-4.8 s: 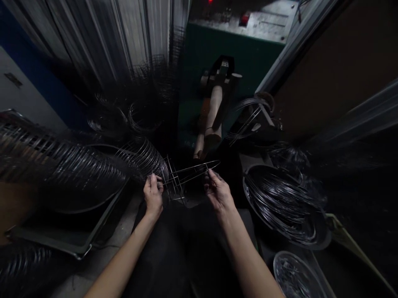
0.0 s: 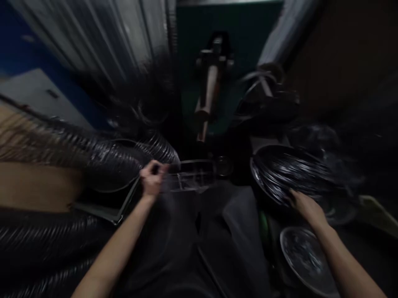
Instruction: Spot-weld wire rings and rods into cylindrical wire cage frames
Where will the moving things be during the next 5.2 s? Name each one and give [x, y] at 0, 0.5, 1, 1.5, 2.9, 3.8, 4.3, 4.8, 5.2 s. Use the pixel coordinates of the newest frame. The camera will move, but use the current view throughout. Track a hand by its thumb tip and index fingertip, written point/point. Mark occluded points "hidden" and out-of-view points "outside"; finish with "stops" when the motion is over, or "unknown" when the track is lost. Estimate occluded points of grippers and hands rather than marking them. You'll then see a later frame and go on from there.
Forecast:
round wire basket frame: [190, 175] [203, 198] [191, 194] [203, 196] [192, 147] [195, 149] [197, 153] stops
U-shaped wire handle: hidden hidden [241, 155] [214, 153] [207, 129] [211, 131] hidden hidden hidden
left hand: [173, 167]/[169, 172] [190, 182]/[187, 188] [238, 170]/[245, 179] [208, 207]/[203, 173] [190, 151]/[182, 130] [191, 149]/[185, 133] [174, 178]/[162, 162] [170, 191]/[164, 178] [184, 196]/[183, 185]
right hand: [284, 193]/[284, 194] [296, 195]/[296, 194] [248, 161]/[233, 158] [210, 168]/[212, 172] [195, 123]/[202, 128] [210, 120]/[208, 124] [284, 191]/[285, 189] [284, 193]/[284, 192] [295, 197]/[292, 196]

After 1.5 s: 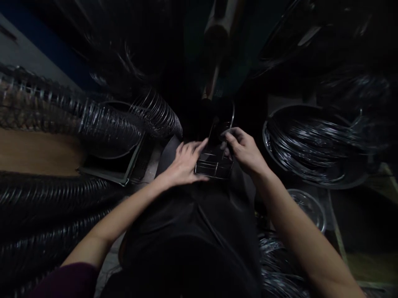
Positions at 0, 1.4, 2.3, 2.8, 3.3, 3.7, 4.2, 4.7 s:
round wire basket frame: [211, 165] [201, 103] [203, 109] [205, 114] stops
U-shaped wire handle: [230, 112] [224, 77] [228, 82] hidden hidden hidden hidden hidden
U-shaped wire handle: hidden hidden hidden hidden hidden hidden [319, 114] [263, 84]
left hand: [214, 175]/[211, 139] [197, 111]/[188, 79] [198, 109]/[191, 84] [177, 145]/[163, 126] [173, 158]/[166, 144] [188, 163]/[187, 151] [318, 145]/[313, 159] [194, 121]/[187, 82]
right hand: [223, 132]/[223, 137] [206, 66]/[216, 76] [228, 62]/[224, 71] [298, 160]/[299, 158] [298, 162]/[299, 162] [313, 167]/[309, 166] [343, 129]/[300, 137] [246, 112]/[242, 113]

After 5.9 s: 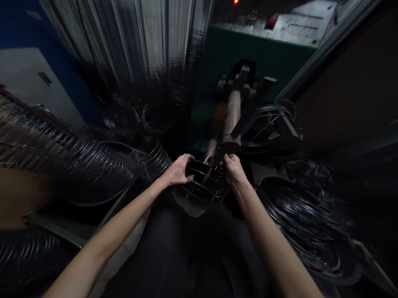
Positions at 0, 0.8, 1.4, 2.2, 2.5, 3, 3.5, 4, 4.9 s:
round wire basket frame: [204, 181] [205, 181] [210, 267] [204, 256] [202, 257] [204, 253] [208, 232] [215, 186] [211, 180]
U-shaped wire handle: hidden hidden [209, 213] [229, 207] [232, 204] [237, 208] [226, 192] [228, 160] hidden
U-shaped wire handle: [224, 158] [226, 157] [210, 209] [232, 208] [237, 206] [247, 211] [230, 193] [234, 159] hidden
left hand: [193, 175]/[195, 162] [191, 174]/[195, 161] [183, 244]/[185, 203] [239, 229]/[235, 225] [241, 216]/[233, 215] [198, 283]/[209, 251] [200, 237]/[204, 209] [208, 188]/[208, 172] [205, 179]/[204, 159]
right hand: [220, 147]/[221, 152] [223, 143]/[228, 145] [238, 239]/[229, 230] [228, 194]/[222, 180] [221, 255]/[211, 246] [224, 258]/[219, 260] [216, 209]/[218, 208] [222, 160]/[224, 162] unknown

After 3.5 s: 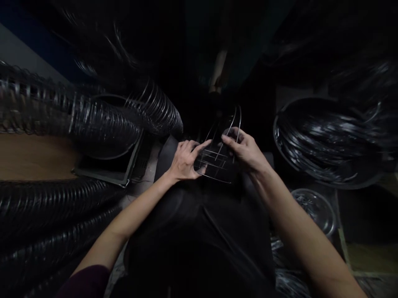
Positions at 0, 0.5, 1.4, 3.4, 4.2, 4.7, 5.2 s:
round wire basket frame: [215, 163] [222, 112] [214, 105] [208, 106] [203, 130] [209, 152] [211, 232]
U-shaped wire handle: [234, 116] [238, 65] hidden hidden [226, 78] [237, 105] [232, 125]
U-shaped wire handle: [240, 116] [250, 61] hidden hidden [234, 76] [242, 108] [231, 128]
left hand: [206, 166]/[209, 142] [211, 118]/[210, 96] [207, 108]/[202, 77] [197, 99]/[180, 59] [192, 137]/[183, 97] [223, 113]/[225, 127] [209, 123]/[198, 140]
right hand: [221, 137]/[224, 138] [229, 65]/[233, 74] unknown

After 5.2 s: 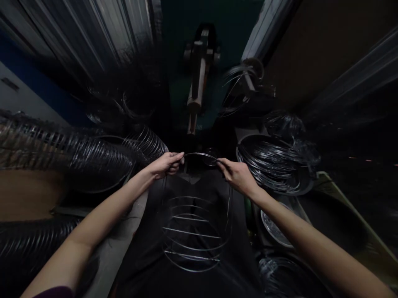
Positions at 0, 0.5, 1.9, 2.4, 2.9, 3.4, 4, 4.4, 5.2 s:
round wire basket frame: [195, 233] [193, 248] [195, 202] [196, 201] [198, 200] [195, 200] [190, 198] [191, 201] [195, 199]
U-shaped wire handle: [200, 154] [201, 172] [193, 133] [192, 132] [192, 132] [191, 132] [192, 132] [195, 132] [201, 130]
U-shaped wire handle: [200, 156] [201, 173] [193, 134] [192, 133] [192, 133] [191, 133] [192, 133] [195, 133] [201, 131]
left hand: [186, 153]/[181, 164] [186, 173]/[189, 173] [182, 135]/[185, 133] [182, 135]/[186, 133] [185, 134]/[187, 134] [184, 135]/[185, 134] [184, 134]/[182, 135] [184, 134]/[181, 136] [151, 172]/[160, 176]
right hand: [218, 166]/[213, 163] [215, 181]/[208, 172] [201, 137]/[199, 134] [202, 137]/[197, 134] [199, 136]/[196, 134] [199, 137]/[196, 135] [198, 134]/[199, 136] [204, 136]/[205, 142] [229, 153]/[224, 155]

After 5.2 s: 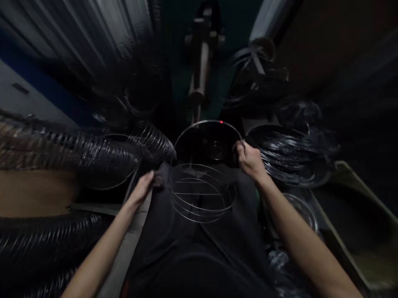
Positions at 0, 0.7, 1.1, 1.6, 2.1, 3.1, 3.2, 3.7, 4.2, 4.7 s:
round wire basket frame: [201, 193] [198, 163] [189, 153] [182, 152] [179, 147] [172, 143] [171, 143] [173, 145] [170, 142] [176, 149]
U-shaped wire handle: [207, 122] [231, 132] [214, 133] [208, 135] [207, 130] [197, 125] [197, 124] [198, 123] [192, 121] [202, 168]
U-shaped wire handle: [207, 123] [232, 134] [215, 138] [210, 140] [208, 135] [199, 129] [199, 129] [200, 128] [194, 126] [203, 171]
left hand: [156, 167]/[165, 170] [175, 147]/[179, 154] [174, 143]/[178, 147] [167, 143]/[173, 149] [163, 140]/[170, 146] [158, 137]/[165, 143] [158, 136]/[165, 142] [157, 134]/[164, 140] [154, 129]/[161, 137] [175, 164]/[180, 169]
right hand: [237, 146]/[231, 148] [283, 216]/[285, 215] [297, 221]/[292, 217] [273, 196]/[275, 199] [207, 135]/[210, 138] [197, 130]/[202, 132] [197, 129]/[202, 131] [202, 130]/[204, 133] [202, 136]/[204, 138] [184, 135]/[186, 139]

